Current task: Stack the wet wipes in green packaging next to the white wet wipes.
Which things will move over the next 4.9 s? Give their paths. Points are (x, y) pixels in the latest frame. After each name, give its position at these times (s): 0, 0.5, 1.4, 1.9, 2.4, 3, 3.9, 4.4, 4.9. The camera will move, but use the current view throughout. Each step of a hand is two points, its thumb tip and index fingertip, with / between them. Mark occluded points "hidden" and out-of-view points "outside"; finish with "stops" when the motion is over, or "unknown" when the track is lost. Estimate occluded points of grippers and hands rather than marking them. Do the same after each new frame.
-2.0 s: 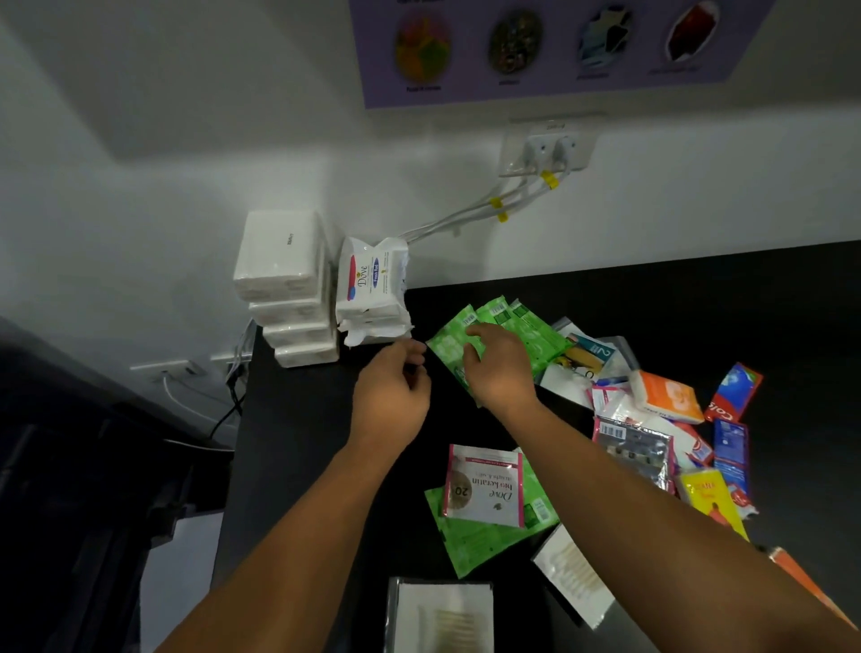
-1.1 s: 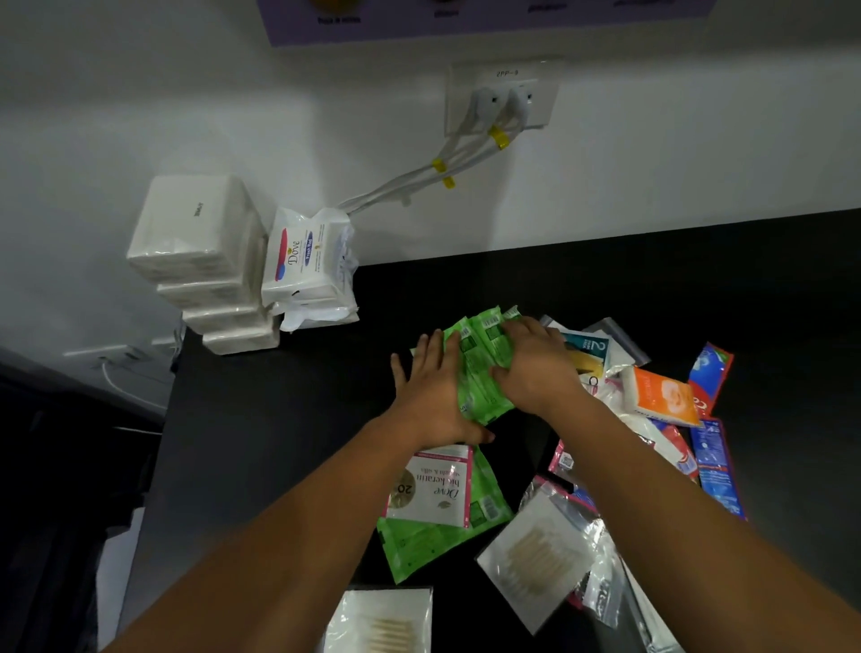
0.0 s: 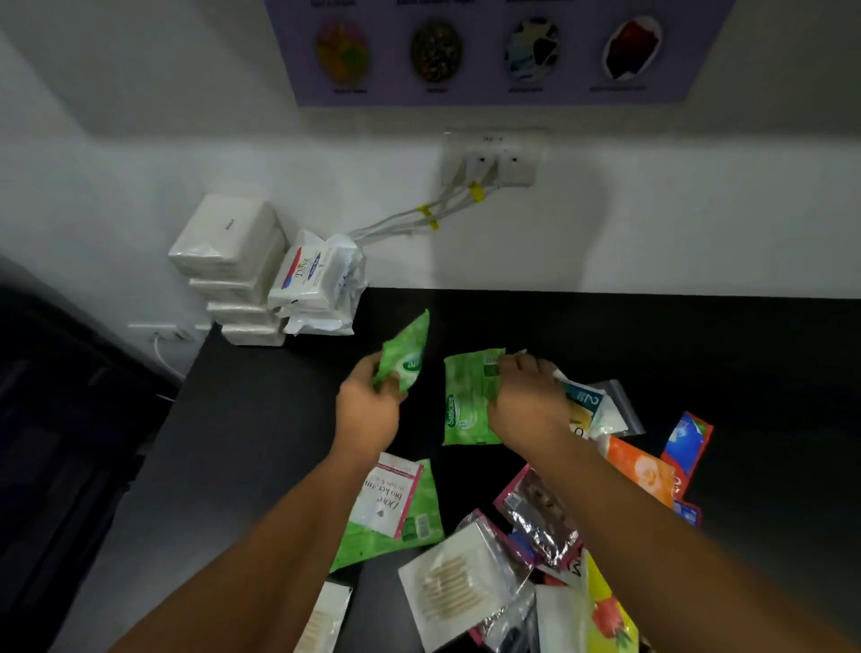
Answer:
green Sanicare wet wipes pack: (404, 353) (397, 362) (403, 331) (392, 311) stops
green Sanicare wet wipes pack: (397, 528) (397, 528) (397, 528) (397, 528) (397, 528) (390, 528) (380, 458) (365, 413) (390, 414)
pink and white Dove sachet: (387, 494) (387, 494) (387, 494) (387, 494) (387, 494) (385, 484) (297, 483) (284, 468) (284, 468)
left hand: (391, 377)/(399, 360) (385, 394)/(370, 372) (395, 373)/(394, 346) (379, 359)/(384, 329) (363, 360)/(379, 331) (371, 520)/(364, 447) (291, 415)/(318, 453) (327, 438)/(339, 421) (370, 372)/(361, 340)
right hand: (504, 421)/(507, 390) (422, 384)/(412, 352) (408, 343)/(417, 334) (404, 344)/(408, 318) (412, 343)/(414, 320) (394, 547)/(409, 435) (390, 481)/(384, 466) (386, 429)/(380, 427) (397, 412)/(393, 389)

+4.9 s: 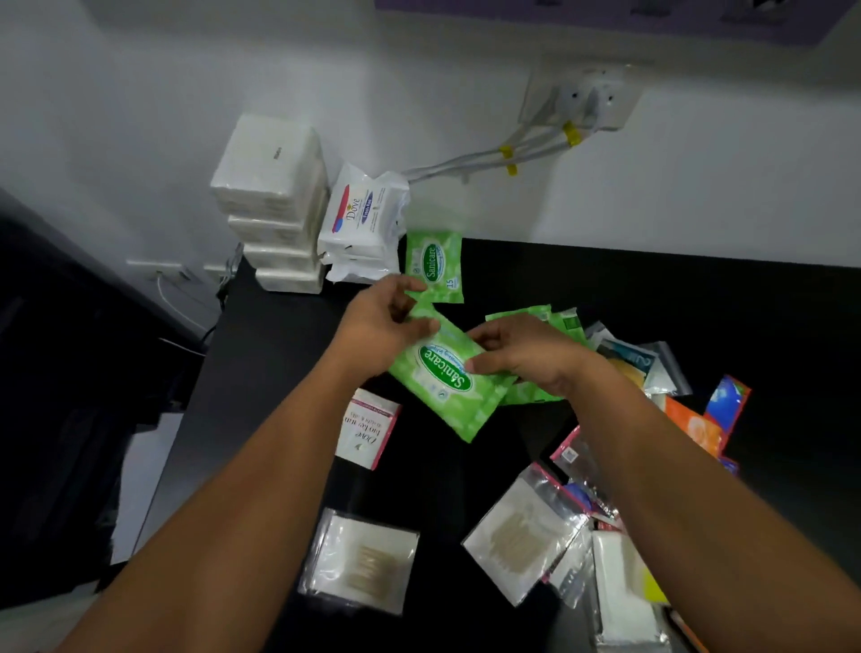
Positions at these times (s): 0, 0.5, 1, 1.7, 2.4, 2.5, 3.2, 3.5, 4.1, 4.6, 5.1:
green Sanicare wet wipes pack: (449, 370) (446, 279) (434, 265) (439, 263) (439, 263) (439, 263) (439, 263) (439, 263) (439, 263) hidden hidden
green Sanicare wet wipes pack: (525, 353) (525, 353) (525, 353) (525, 353) (544, 355) (539, 351) (501, 340) (492, 335) (459, 269) (436, 260) (430, 260)
left hand: (437, 327)/(427, 294) (431, 303)/(429, 305) (421, 310)/(420, 294) (476, 340)/(470, 326) (538, 398)/(516, 361) (522, 372)/(507, 353) (448, 337)/(462, 332) (431, 326)/(435, 306) (437, 309)/(431, 287) (432, 330)/(432, 292) (439, 319)/(439, 281)
right hand: (466, 369)/(457, 346) (465, 300)/(455, 288) (458, 285)/(457, 285) (523, 283)/(519, 277) (536, 352)/(541, 360) (531, 346)/(533, 349) (549, 324)/(526, 316) (509, 348)/(502, 333) (474, 294)/(471, 289) (462, 282)/(454, 283) (478, 283)/(475, 283)

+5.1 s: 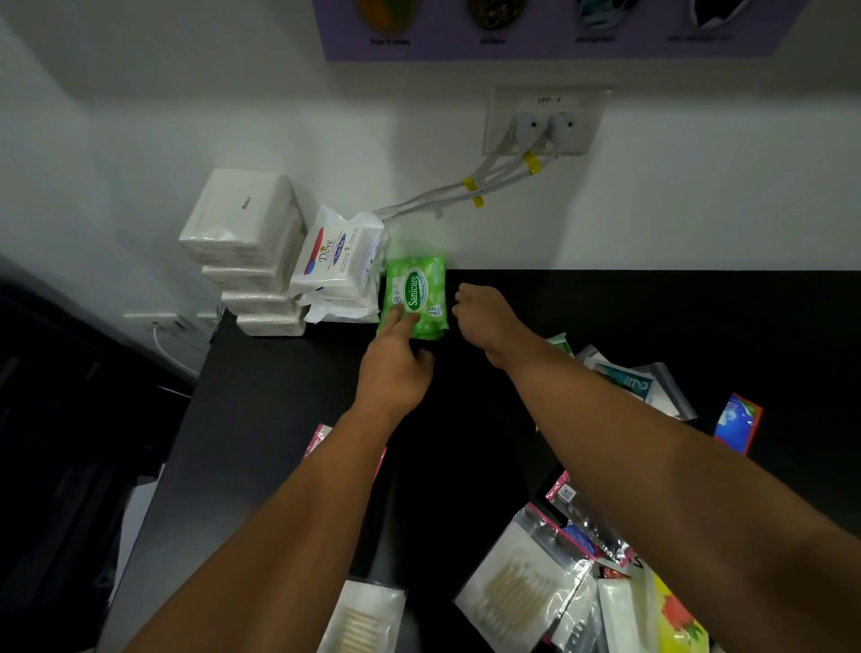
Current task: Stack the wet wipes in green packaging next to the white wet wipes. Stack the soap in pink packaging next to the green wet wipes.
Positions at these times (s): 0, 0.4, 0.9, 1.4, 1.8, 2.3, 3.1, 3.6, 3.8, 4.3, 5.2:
green Sanicare wet wipes pack: (558, 343) (553, 380) (552, 377) (536, 368) (524, 358) (467, 382) (436, 307) (418, 288) stops
pink and white Dove sachet: (588, 518) (588, 518) (588, 518) (588, 518) (588, 518) (588, 518) (588, 518) (588, 518) (588, 518) (588, 518) (612, 530)
left hand: (420, 354)/(418, 316) (506, 386)/(502, 370) (548, 389)/(536, 386) (535, 367)/(521, 371) (499, 382)/(512, 352) (446, 350)/(429, 336) (417, 330)/(411, 327) (402, 333)/(401, 311) (403, 346)/(412, 327) (407, 375)/(412, 345) (545, 550)/(544, 503)
right hand: (459, 315)/(455, 315) (575, 341)/(567, 329) (584, 380)/(567, 369) (552, 362)/(543, 375) (548, 328)/(506, 331) (463, 358)/(452, 361) (452, 273)/(455, 285) (430, 308)/(432, 314) (429, 304)/(430, 307) (451, 355)/(457, 339) (599, 573)/(601, 534)

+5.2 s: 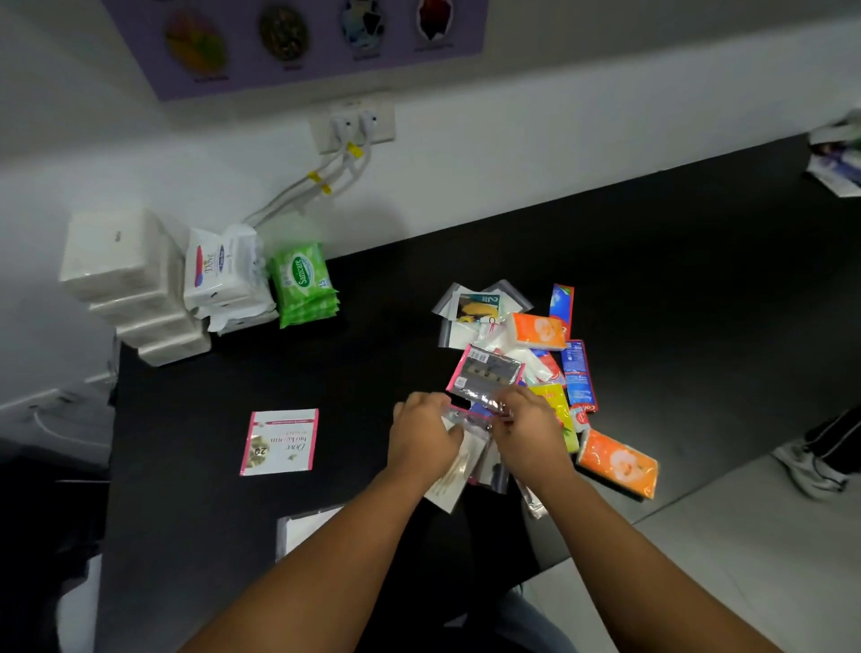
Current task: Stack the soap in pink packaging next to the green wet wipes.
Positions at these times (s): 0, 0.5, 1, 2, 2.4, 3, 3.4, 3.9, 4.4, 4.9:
pink and white Dove sachet: (280, 442) (280, 442) (280, 442) (296, 456) (307, 448) (368, 414) (387, 344) (367, 261) (364, 266) (360, 269)
pink and white Dove sachet: (486, 378) (492, 368) (466, 354) (278, 444) (290, 439) (362, 408) (387, 339) (369, 259) (365, 264) (360, 267)
left hand: (458, 425)/(449, 397) (472, 372)/(468, 373) (465, 375)/(448, 359) (268, 439)/(256, 434) (280, 422)/(283, 419) (365, 382)/(374, 368) (366, 336)/(349, 315) (356, 280)/(343, 260) (355, 285)/(351, 284) (372, 303)/(351, 293)
right hand: (495, 420)/(490, 397) (499, 373)/(503, 387) (464, 347)/(455, 362) (312, 426)/(316, 419) (312, 423)/(317, 401) (385, 404)/(389, 395) (405, 343)/(406, 349) (387, 262)/(382, 264) (378, 271)/(383, 273) (375, 284)/(374, 264)

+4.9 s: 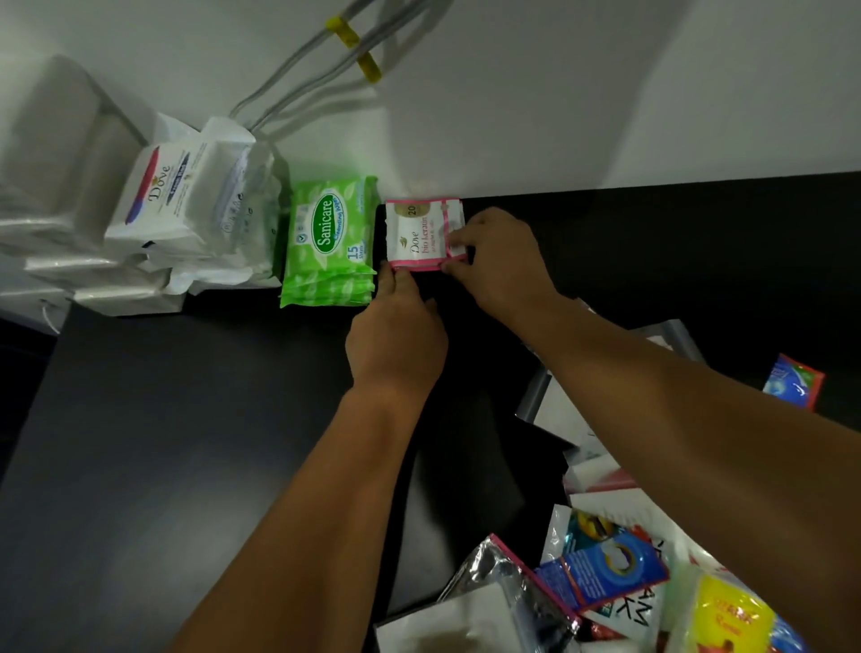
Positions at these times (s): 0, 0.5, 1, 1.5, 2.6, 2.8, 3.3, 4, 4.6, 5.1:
pink and white Dove sachet: (504, 576) (504, 576) (504, 576) (488, 571) (484, 411) (464, 432) (437, 240) (428, 214) (429, 231) (429, 231)
clear packet of cotton swabs: (451, 629) (451, 629) outside outside stops
left hand: (428, 299)/(401, 271) (429, 330)/(422, 308) (484, 563)/(475, 520) (480, 587)/(474, 552) (380, 434)/(413, 439) (434, 407)/(430, 375) (416, 264)/(403, 227) (427, 274)/(420, 269) (475, 298)/(473, 274) (582, 510)/(558, 462)
right hand: (442, 267)/(452, 230) (465, 304)/(464, 274) (528, 544)/(513, 524) (524, 582)/(502, 541) (526, 421)/(513, 409) (499, 405)/(482, 396) (458, 276)/(449, 261) (452, 254)/(454, 250) (528, 282)/(500, 267) (668, 520)/(665, 463)

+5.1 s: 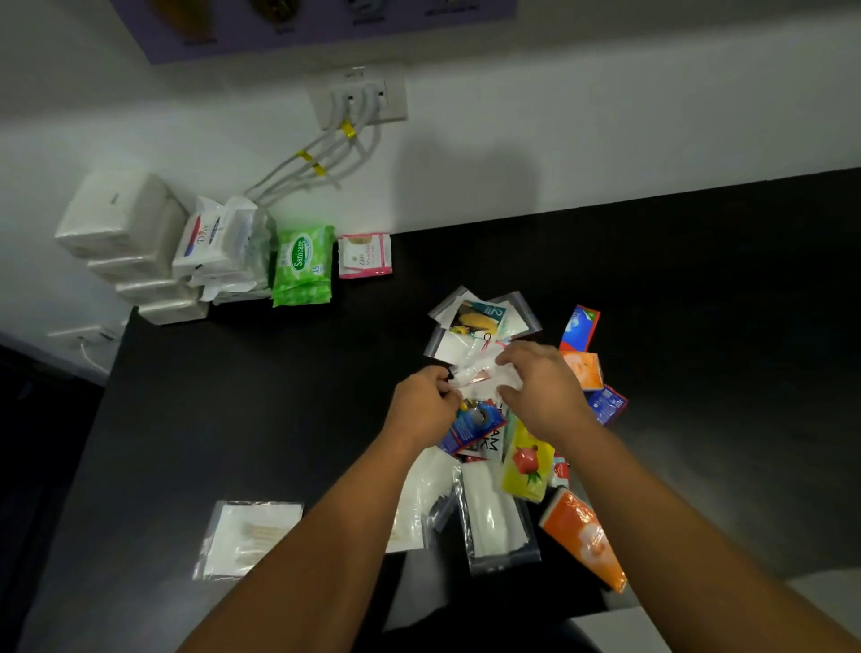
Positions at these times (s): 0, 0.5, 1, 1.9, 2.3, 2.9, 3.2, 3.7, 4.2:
pink and white Dove sachet: (484, 361) (493, 362) (491, 359) (415, 295) (398, 291) (363, 238) (367, 244) stops
left hand: (456, 392)/(447, 374) (465, 363)/(476, 382) (488, 377)/(483, 379) (392, 294)/(396, 293) (376, 277)/(376, 279) (346, 237)/(339, 226) (340, 245)/(340, 239) (383, 273)/(344, 257) (437, 293)/(434, 296)
right hand: (500, 388)/(498, 359) (512, 407)/(510, 375) (506, 398)/(508, 377) (428, 318)/(433, 327) (400, 290)/(403, 276) (381, 245)/(383, 244) (393, 248)/(396, 256) (389, 248)/(394, 257) (469, 282)/(468, 284)

